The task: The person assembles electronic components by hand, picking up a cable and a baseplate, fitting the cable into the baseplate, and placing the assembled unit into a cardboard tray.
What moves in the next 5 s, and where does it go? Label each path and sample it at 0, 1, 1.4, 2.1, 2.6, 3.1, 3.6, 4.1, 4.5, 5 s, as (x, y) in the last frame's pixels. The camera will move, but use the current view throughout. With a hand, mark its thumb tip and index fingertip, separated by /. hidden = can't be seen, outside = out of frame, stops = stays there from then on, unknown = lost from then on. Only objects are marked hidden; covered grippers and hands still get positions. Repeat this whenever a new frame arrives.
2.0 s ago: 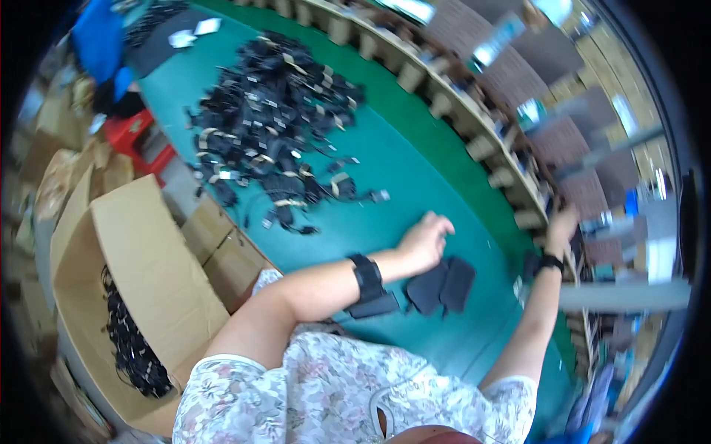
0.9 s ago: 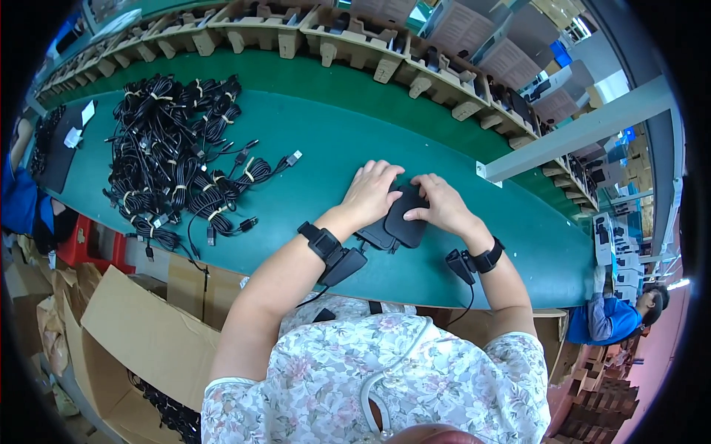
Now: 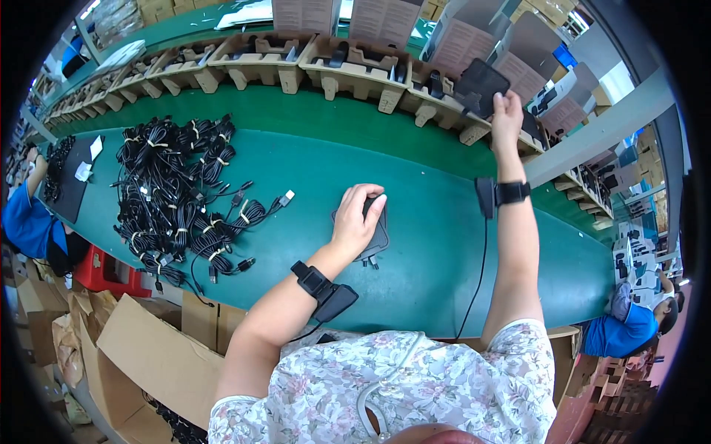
coiled black USB cable: (252, 212) (252, 212) hidden hidden (300, 132) (367, 166) (463, 77) hidden hidden hidden
coiled black USB cable: hidden hidden hidden (246, 212) (268, 190) stops
coiled black USB cable: hidden hidden hidden (264, 231) (269, 209) stops
left hand: (385, 200)/(380, 193) (382, 186)/(376, 178) (390, 192)/(387, 176) (399, 199)/(396, 174) (372, 166)/(378, 153) (349, 166)/(355, 155) (368, 187)/(369, 171) (363, 185)/(363, 171) (351, 181)/(351, 170) (321, 157)/(321, 152)
right hand: (494, 95)/(499, 92) (282, 160)/(274, 144) (226, 267)/(209, 257) (273, 209)/(247, 214) (294, 134)/(294, 134) (372, 171)/(368, 161) (471, 77)/(475, 73) (452, 76)/(455, 79) (449, 80)/(453, 81) (448, 83)/(459, 78)

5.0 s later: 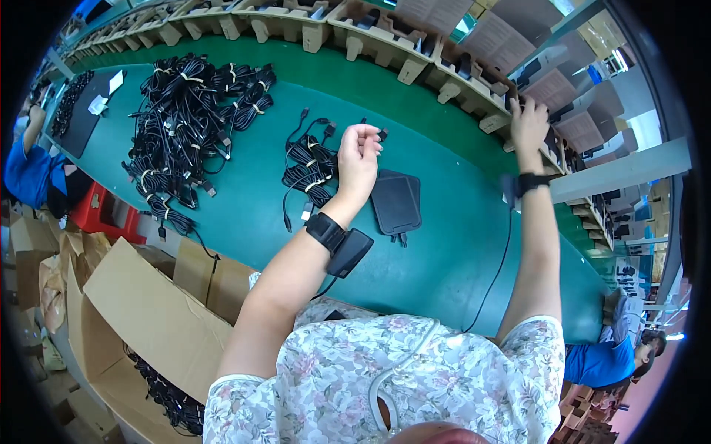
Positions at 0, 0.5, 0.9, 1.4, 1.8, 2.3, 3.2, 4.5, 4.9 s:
black rectangular baseplate: (396, 203) (400, 201) (397, 203) (410, 200) (532, 99) (494, 85) hidden hidden hidden
left hand: (375, 139)/(377, 133) (378, 148)/(383, 139) (382, 158)/(387, 151) (383, 152)/(385, 140) (537, 197)/(560, 17) unknown
right hand: (515, 102)/(525, 100) (398, 217)/(418, 181) (390, 218)/(416, 180) (415, 205)/(430, 179) (540, 103)/(545, 102) (501, 91)/(511, 89) unknown

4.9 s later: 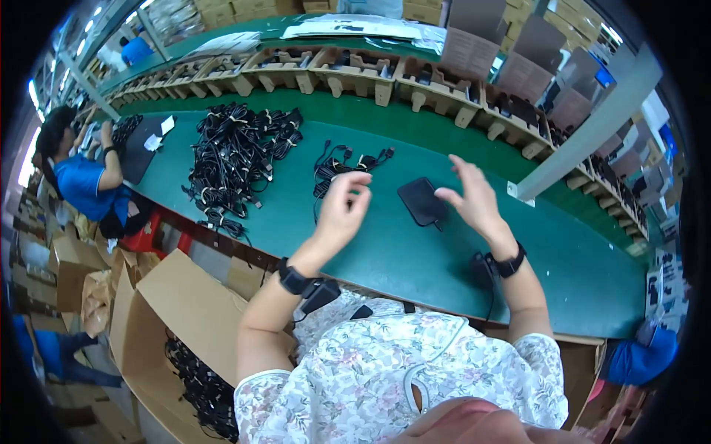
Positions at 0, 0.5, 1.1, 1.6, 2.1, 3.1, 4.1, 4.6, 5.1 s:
black rectangular baseplate: (422, 201) (435, 162) (451, 79) stops
coiled black USB cable: (366, 163) (366, 163) (366, 163) (345, 157) (363, 155) (402, 160) (398, 195) (451, 140) (523, 93)
left hand: (369, 196)/(364, 178) (403, 202)/(401, 176) (393, 194)/(395, 179) (411, 207)/(416, 204) (415, 205)/(420, 201) (387, 173)/(389, 163) (401, 181)/(401, 191) (391, 180)/(397, 182) (388, 182)/(395, 182)
right hand: (447, 191)/(460, 155) (446, 161)/(453, 153) (468, 82)/(478, 83) (361, 173)/(356, 165) (387, 160)/(371, 148) (406, 171)/(407, 162) (405, 203)/(404, 185) (455, 148)/(457, 136) (530, 85)/(532, 88)

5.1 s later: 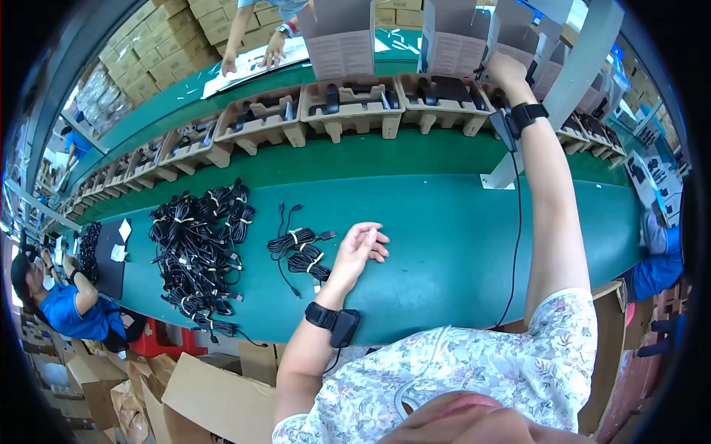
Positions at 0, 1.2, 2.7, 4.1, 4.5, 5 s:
coiled black USB cable: (291, 241) (291, 241) (352, 185) (466, 103) (467, 79) (461, 86)
left hand: (372, 231)/(379, 227) (368, 241)/(372, 233) (365, 222)/(355, 205) (367, 227)/(367, 220) (376, 239)/(376, 230) (381, 248)/(381, 238)
right hand: (489, 60)/(491, 61) (483, 85)/(492, 89) (365, 184)/(349, 171) (461, 113)/(463, 100) (474, 84)/(478, 83) (462, 87)/(464, 86)

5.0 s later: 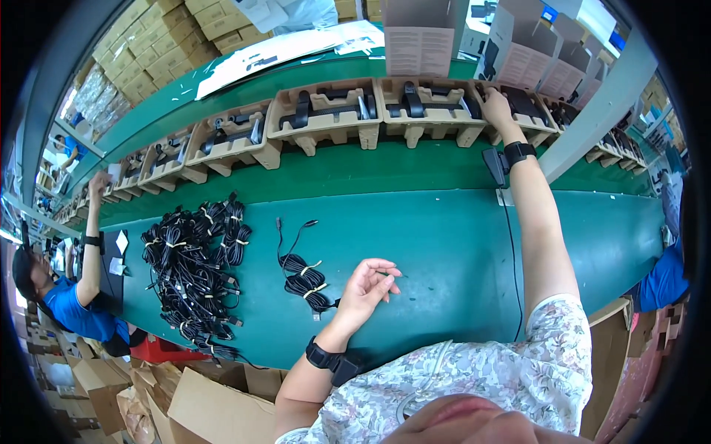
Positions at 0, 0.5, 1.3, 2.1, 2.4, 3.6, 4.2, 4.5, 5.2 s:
stack of black baseplates: hidden hidden hidden hidden (567, 330) (431, 275) (447, 265) (451, 266) (444, 272)
black rectangular baseplate: hidden hidden hidden hidden hidden hidden (496, 246) (505, 243) (521, 238)
left hand: (391, 278)/(391, 266) (379, 267)/(378, 257) (397, 270)/(396, 263) (420, 281)/(422, 278) (430, 282)/(433, 278) (407, 264)/(384, 242) (413, 276)/(396, 253) (406, 275)/(392, 251) (501, 236)/(504, 236)
right hand: (482, 92)/(484, 91) (480, 133)/(475, 122) (566, 365)/(571, 365) (552, 334)/(565, 325) (560, 337)/(578, 330) (439, 299)/(436, 256) (487, 248)/(494, 227) (505, 234)/(507, 220) (571, 225)/(542, 219)

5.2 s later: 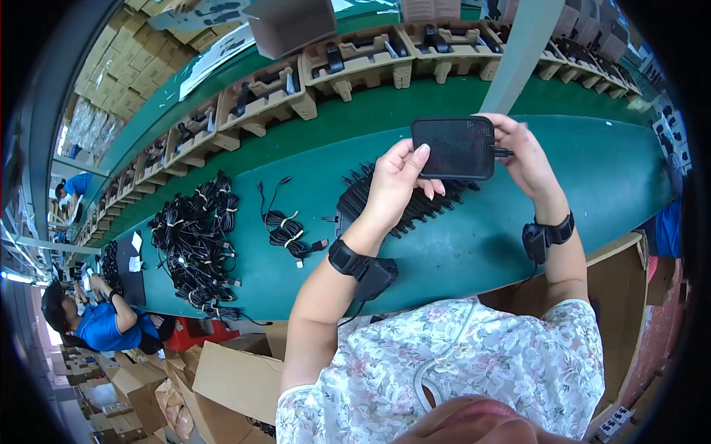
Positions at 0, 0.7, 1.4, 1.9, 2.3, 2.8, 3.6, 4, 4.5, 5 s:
coiled black USB cable: (286, 225) (286, 225) (286, 225) (286, 225) (282, 216) (275, 193) (372, 113) (478, 34) hidden hidden
coiled black USB cable: (288, 241) (288, 241) (288, 241) (288, 241) (288, 241) (302, 210) (323, 184) (327, 184) (337, 191) (337, 191)
black rectangular baseplate: (453, 148) (406, 61) (486, 32) hidden hidden hidden hidden hidden hidden hidden
left hand: (429, 149)/(438, 149) (349, 176)/(342, 154) (318, 204)/(294, 181) (352, 216)/(356, 202) (363, 216)/(366, 200) (294, 196)/(277, 179) (320, 193)/(326, 187) (300, 190)/(293, 182) (307, 197)/(304, 183) (328, 204)/(319, 182)
right hand: (505, 123)/(475, 125) (417, 60)/(419, 54) (499, 32)/(504, 32) (356, 90)/(358, 81) (294, 222)/(296, 204) (314, 178)/(291, 163) (405, 115)/(388, 107) (471, 17)/(482, 19) (488, 33)/(493, 32) (441, 116)/(439, 98)

